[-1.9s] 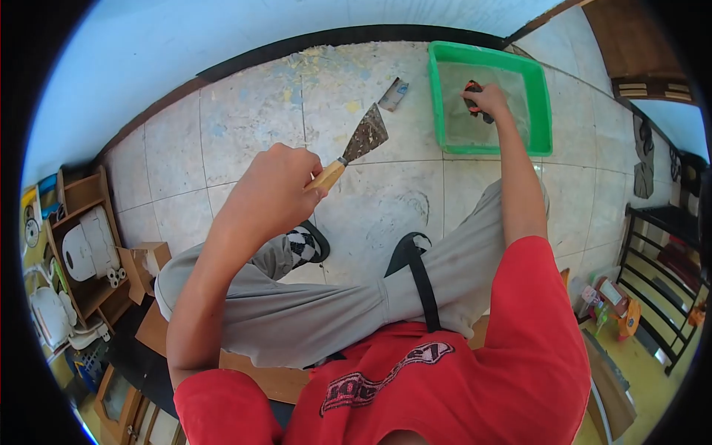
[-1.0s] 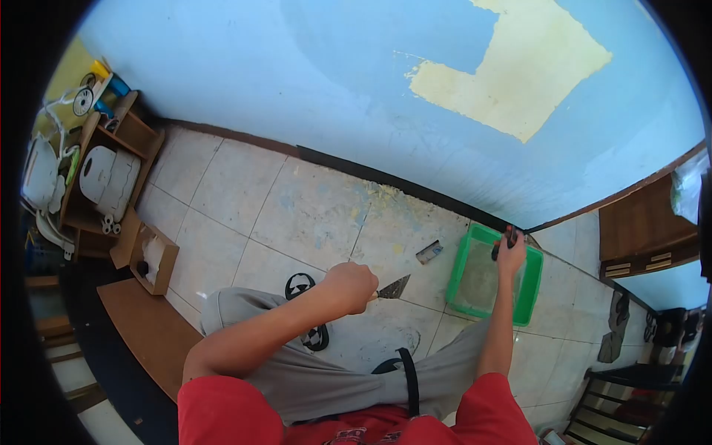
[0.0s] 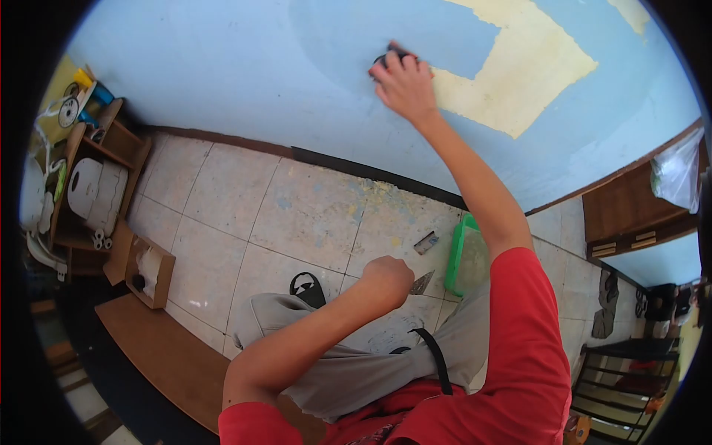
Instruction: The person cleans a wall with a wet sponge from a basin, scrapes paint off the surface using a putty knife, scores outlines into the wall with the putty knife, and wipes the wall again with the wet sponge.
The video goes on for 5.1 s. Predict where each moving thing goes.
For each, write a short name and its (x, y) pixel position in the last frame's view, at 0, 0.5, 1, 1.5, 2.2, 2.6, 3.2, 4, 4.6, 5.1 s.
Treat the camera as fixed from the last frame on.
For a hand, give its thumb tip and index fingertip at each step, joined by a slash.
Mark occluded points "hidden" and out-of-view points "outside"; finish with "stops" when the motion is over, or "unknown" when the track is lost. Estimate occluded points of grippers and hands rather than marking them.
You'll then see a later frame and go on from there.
putty knife with wooden handle: (416, 287) (408, 292) (409, 295) (402, 299) (392, 298) (412, 293) (411, 297) (396, 319) (415, 175) (454, 110)
black and orange cleaning rag: (393, 60) (464, 33) (539, 8) (547, 8) (555, 84) outside (585, 28) (405, 210) (381, 268) (381, 268)
left hand: (392, 292)/(392, 287) (385, 295)/(384, 289) (386, 299)/(387, 293) (378, 305)/(380, 299) (372, 305)/(369, 295) (391, 293)/(389, 285) (390, 308)/(387, 300) (379, 321)/(366, 315) (403, 207)/(403, 200) (425, 161)/(431, 172)
right hand: (386, 74)/(386, 68) (451, 48)/(455, 46) (530, 11)/(537, 6) (536, 12)/(544, 5) (554, 84)/(557, 76) outside (572, 23)/(580, 14) (408, 215)/(405, 211) (413, 170)/(405, 175) (456, 109)/(465, 112)

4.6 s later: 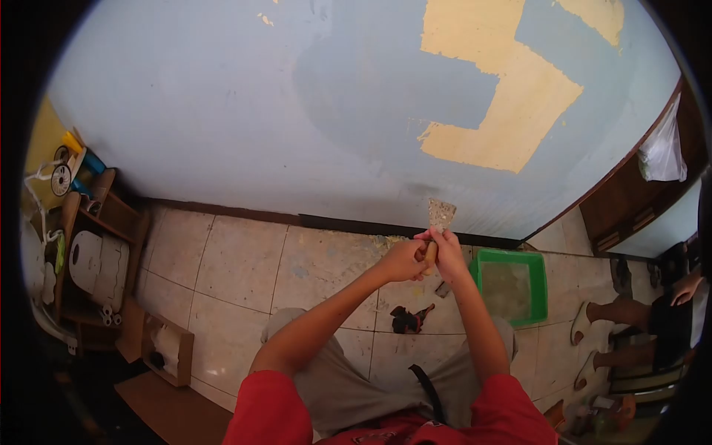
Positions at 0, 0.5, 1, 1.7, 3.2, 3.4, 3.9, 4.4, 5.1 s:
putty knife with wooden handle: (436, 230) (464, 163) (458, 157) (440, 151) (431, 156) (433, 155) (439, 151) (427, 150) (430, 170)
left hand: (432, 264)/(429, 256) (443, 215)/(448, 223) (442, 159)/(451, 165) (425, 155)/(433, 161) (418, 159)/(427, 164) (421, 157)/(431, 162) (426, 155)/(435, 162) (416, 156)/(422, 160) (409, 181)/(408, 177)
right hand: (433, 226)/(425, 231) (466, 162)/(474, 162) (458, 157)/(467, 156) (437, 152)/(452, 154) (429, 154)/(444, 160) (432, 154)/(445, 157) (437, 151)/(450, 155) (422, 150)/(438, 150) (430, 167)/(437, 171)

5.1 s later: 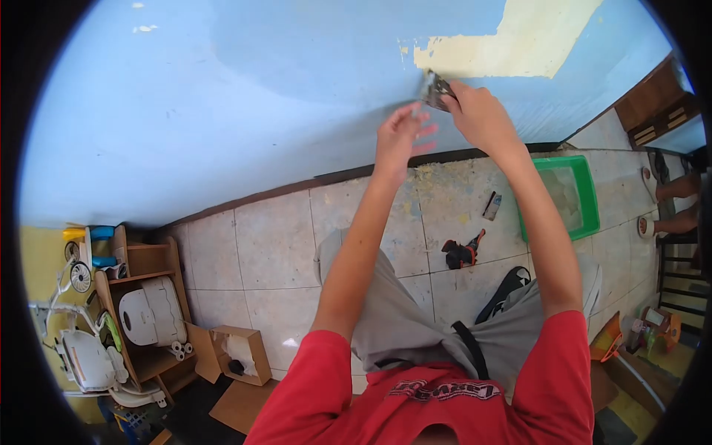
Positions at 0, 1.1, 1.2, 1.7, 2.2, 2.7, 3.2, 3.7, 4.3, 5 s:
putty knife with wooden handle: (447, 97) (450, 55) (448, 54) (431, 56) (453, 131) (457, 111) (447, 73) (443, 76) (437, 74) (434, 88)
left hand: (425, 118)/(422, 111) (439, 62)/(451, 54) (437, 63)/(449, 55) (419, 67)/(431, 58) (385, 188)/(381, 176) (261, 28)/(263, 19) stops
right hand: (446, 94)/(456, 96) (457, 55)/(469, 51) (455, 56)/(467, 52) (430, 60)/(443, 50) (462, 144)/(465, 137) (456, 112)/(462, 109) (447, 75)/(462, 68) (441, 79)/(460, 81) (434, 75)/(454, 74) (429, 75)/(445, 94)

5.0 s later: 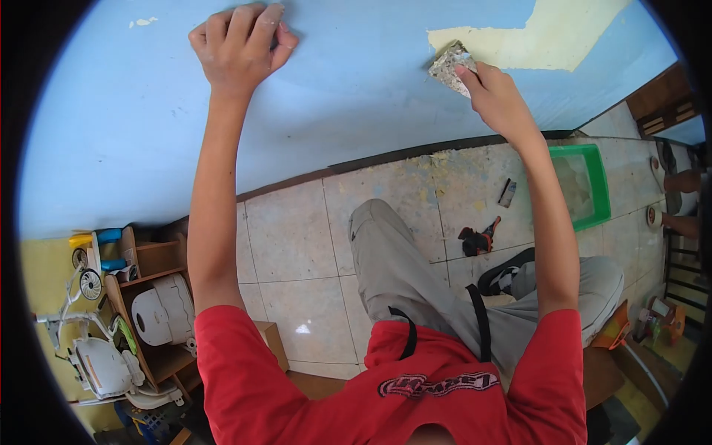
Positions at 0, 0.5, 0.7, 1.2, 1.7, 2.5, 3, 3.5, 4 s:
putty knife with wooden handle: (463, 80) (462, 78) (460, 83) (482, 97) (474, 58) (463, 67) (455, 84) (490, 156) (463, 85)
left hand: (278, 20)/(277, 8) (280, 17)/(277, 7) (279, 19)/(277, 10) (294, 29)/(290, 23) (461, 69)/(474, 66) (445, 72)/(453, 71) (440, 62)/(441, 69) (401, 199)/(391, 203) (383, 222)/(377, 216)
right hand: (459, 67)/(473, 86) (456, 59)/(458, 80) (453, 66)/(457, 89) (474, 89)/(479, 101) (471, 63)/(488, 62) (454, 66)/(473, 74) (451, 62)/(453, 94) (483, 161)/(481, 164) (464, 124)/(470, 82)

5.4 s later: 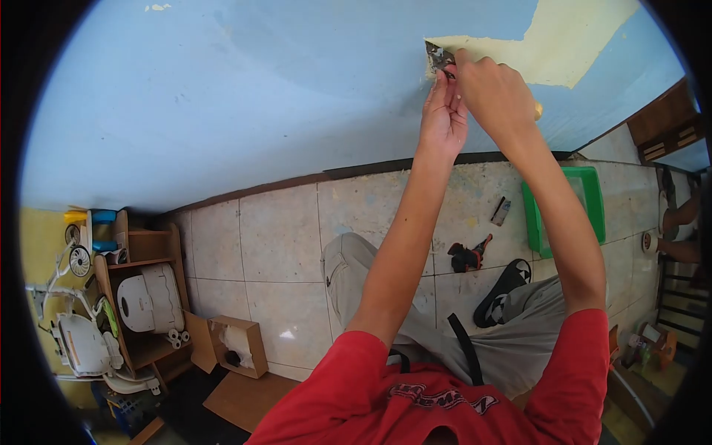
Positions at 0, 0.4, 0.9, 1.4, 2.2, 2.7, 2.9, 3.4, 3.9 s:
putty knife with wooden handle: (449, 65) (456, 65) (462, 96) (516, 246) (503, 250) (523, 243) (532, 191) (452, 246) (612, 12)
left hand: (434, 74)/(447, 66) (439, 74)/(448, 71) (439, 95)/(446, 95) (428, 129)/(433, 89) (479, 277)/(476, 258) unknown
right hand: (457, 71)/(474, 72) (462, 71)/(479, 75) (457, 99)/(464, 101) (507, 254)/(513, 252) (502, 258)/(502, 253) (518, 254)/(521, 254) (528, 201)/(532, 189) (449, 238)/(452, 233) (623, 20)/(621, 35)

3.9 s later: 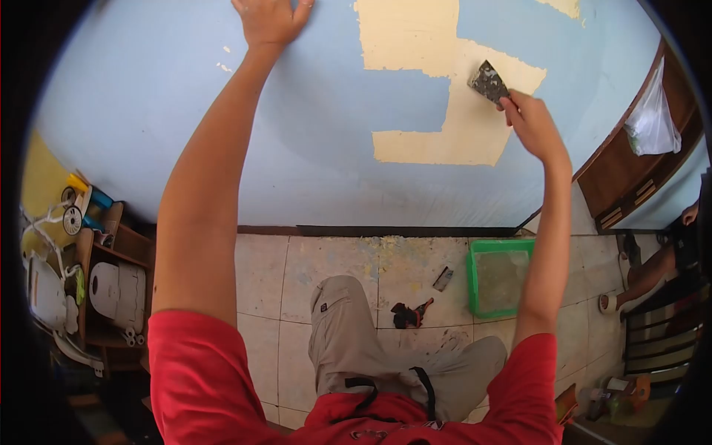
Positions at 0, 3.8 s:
putty knife with wooden handle: (498, 95) (430, 108)
right hand: (505, 98)/(507, 111) (433, 111)/(430, 100)

